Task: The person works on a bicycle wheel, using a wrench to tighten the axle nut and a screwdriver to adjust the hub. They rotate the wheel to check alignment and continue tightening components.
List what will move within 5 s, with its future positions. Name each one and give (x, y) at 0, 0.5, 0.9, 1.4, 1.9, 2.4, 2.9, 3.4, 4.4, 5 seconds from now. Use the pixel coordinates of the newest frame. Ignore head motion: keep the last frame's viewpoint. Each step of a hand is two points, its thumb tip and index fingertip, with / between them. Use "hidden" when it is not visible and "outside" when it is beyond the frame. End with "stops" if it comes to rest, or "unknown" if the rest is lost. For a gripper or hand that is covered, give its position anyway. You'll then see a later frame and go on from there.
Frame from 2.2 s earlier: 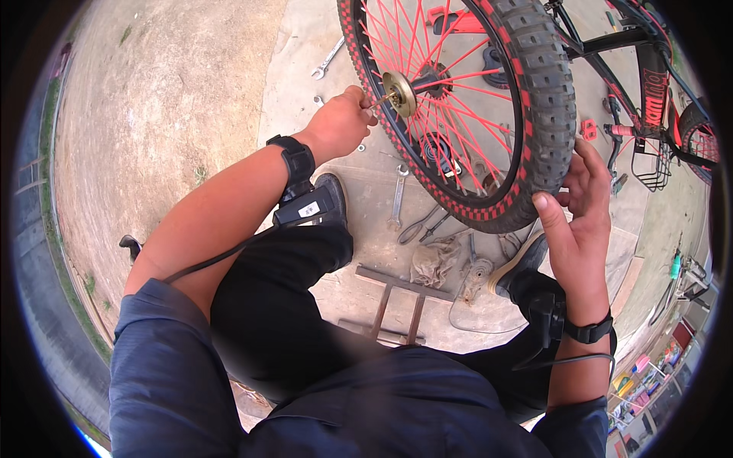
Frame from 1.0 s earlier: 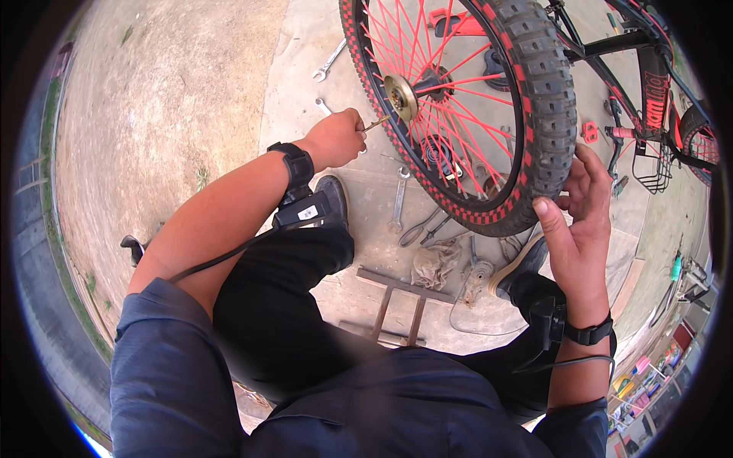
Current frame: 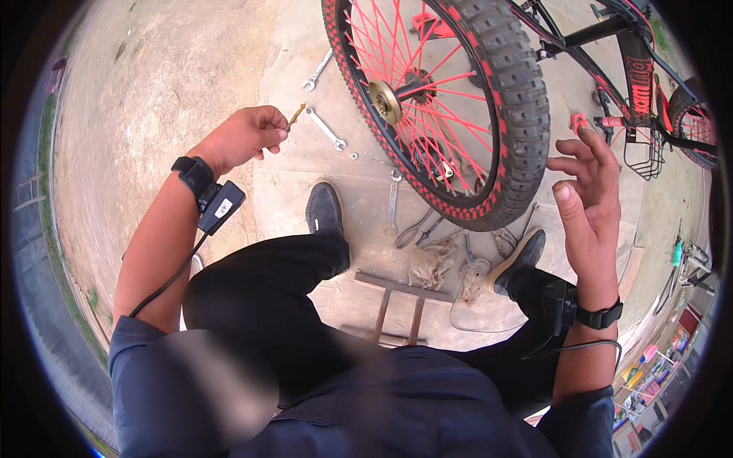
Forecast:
bicycle wheel with red spokes and checkered tire: (435, 94) (435, 94) (435, 94) (435, 94) (435, 94) (435, 94) (435, 94) (428, 73) (439, 72) (441, 75)
thin metal pick with greasy tip: (294, 117) (414, 277) (491, 233) (495, 212) (495, 218) hidden hidden hidden hidden hidden
left hand: (285, 135)/(286, 136) (395, 287)/(394, 278) (487, 239)/(483, 235) (495, 220)/(489, 217) (494, 226)/(487, 227) (352, 213)/(347, 203) (282, 146)/(278, 144) (289, 137)/(285, 138) (298, 128)/(294, 128) (295, 132)/(289, 133)
right hand: (558, 183)/(582, 128) (674, 239)/(681, 199) (674, 294)/(684, 255) (670, 305)/(678, 266) (667, 301)/(675, 264) (636, 268)/(652, 223) (576, 210)/(596, 151) (545, 140)/(587, 114) (639, 172)/(612, 142) (640, 177)/(610, 146)

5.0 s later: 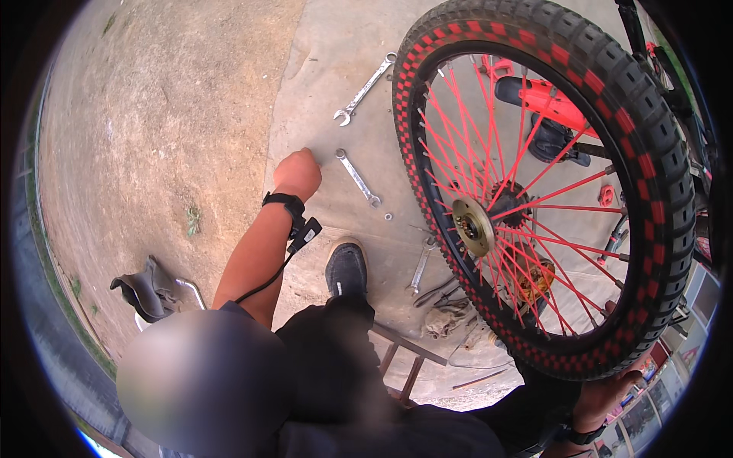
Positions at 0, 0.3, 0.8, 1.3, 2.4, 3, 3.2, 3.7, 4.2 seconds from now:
bicycle wheel with red spokes and checkered tire: (536, 195) (536, 196) (538, 198) (536, 198) (535, 203) (521, 187) stops
left hand: (316, 166)/(307, 164) (315, 168)/(306, 166) (309, 171)/(307, 170) (308, 179)/(305, 178) (345, 203)/(343, 205) outside outside outside outside
right hand: (642, 381)/(641, 311) (641, 375)/(639, 309) (640, 371)/(628, 314) (637, 371)/(620, 321) (639, 387)/(655, 308) outside outside outside outside

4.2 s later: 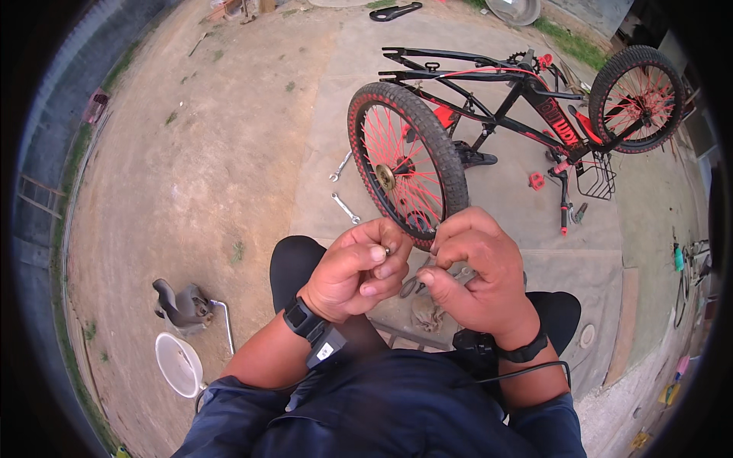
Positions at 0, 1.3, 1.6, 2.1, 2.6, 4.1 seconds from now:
thin metal pick with greasy tip: (387, 251) (385, 188) (385, 186) (387, 184) (388, 184) hidden
left hand: (379, 248)/(388, 249) (381, 187)/(379, 189) (382, 185)/(380, 188) (384, 184)/(383, 186) (384, 184)/(383, 186) (347, 215)/(346, 216)
right hand: (431, 268)/(440, 256) (464, 183)/(476, 162) stops

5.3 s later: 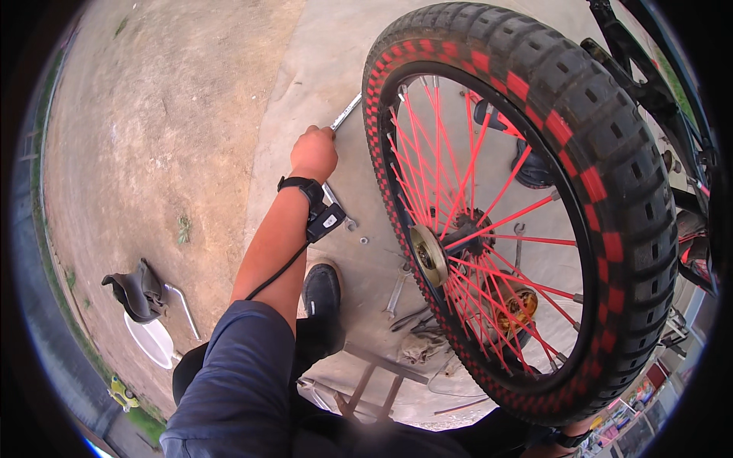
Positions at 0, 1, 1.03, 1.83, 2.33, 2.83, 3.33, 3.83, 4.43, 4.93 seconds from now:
bicycle wheel with red spokes and checkered tire: (510, 218) (510, 226) (510, 226) (502, 258) (499, 272) (500, 258) (500, 260) (499, 259) (499, 257) (502, 247)
thin metal pick with greasy tip: hidden hidden hidden hidden (414, 236) (423, 234) (424, 231) (426, 230) (393, 230) (409, 232)
left hand: (330, 145)/(330, 139) (341, 162)/(338, 159) (341, 163)/(338, 159) (364, 207)/(363, 210) (404, 230)/(402, 235) (418, 227)/(413, 233) (420, 231)/(418, 226) (423, 228)/(418, 228) (388, 229)/(384, 229) (402, 232)/(398, 229)
right hand: (615, 363)/(623, 334) (615, 382)/(610, 331) (616, 383)/(610, 331) (586, 419)/(607, 340) (558, 390)/(585, 335) (564, 388)/(586, 333) (562, 389)/(586, 334) (564, 392)/(587, 333) (564, 389)/(586, 331) (563, 397)/(590, 330)

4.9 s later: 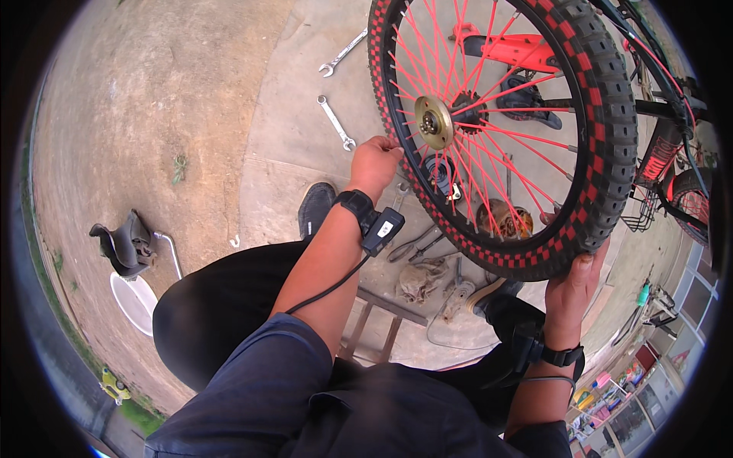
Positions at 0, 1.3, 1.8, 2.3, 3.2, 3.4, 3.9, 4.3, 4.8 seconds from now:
thin metal pick with greasy tip: (407, 150) (421, 123) (423, 125) stops
left hand: (400, 149)/(396, 148) (412, 119)/(426, 125) (417, 121)/(427, 125) (417, 122)/(427, 124) (420, 124)/(430, 127) (419, 124)/(428, 128) (424, 130)/(427, 129) stops

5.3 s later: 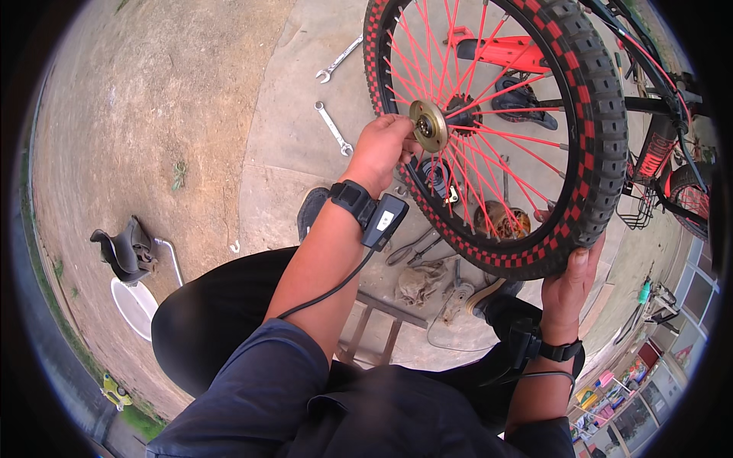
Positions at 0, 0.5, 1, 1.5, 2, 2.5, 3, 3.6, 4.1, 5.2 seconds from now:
thin metal pick with greasy tip: (417, 126) (420, 129) (420, 130) (422, 133) (407, 134) (422, 139) (434, 154) (423, 144) (417, 138) (423, 139)
left hand: (409, 120)/(415, 125) (416, 127)/(422, 128) (415, 128)/(422, 129) (419, 135)/(424, 131) (404, 142)/(403, 132) (417, 155)/(417, 141) (434, 158)/(432, 147) (418, 150)/(421, 144) (412, 144)/(410, 136) (419, 146)/(419, 140)

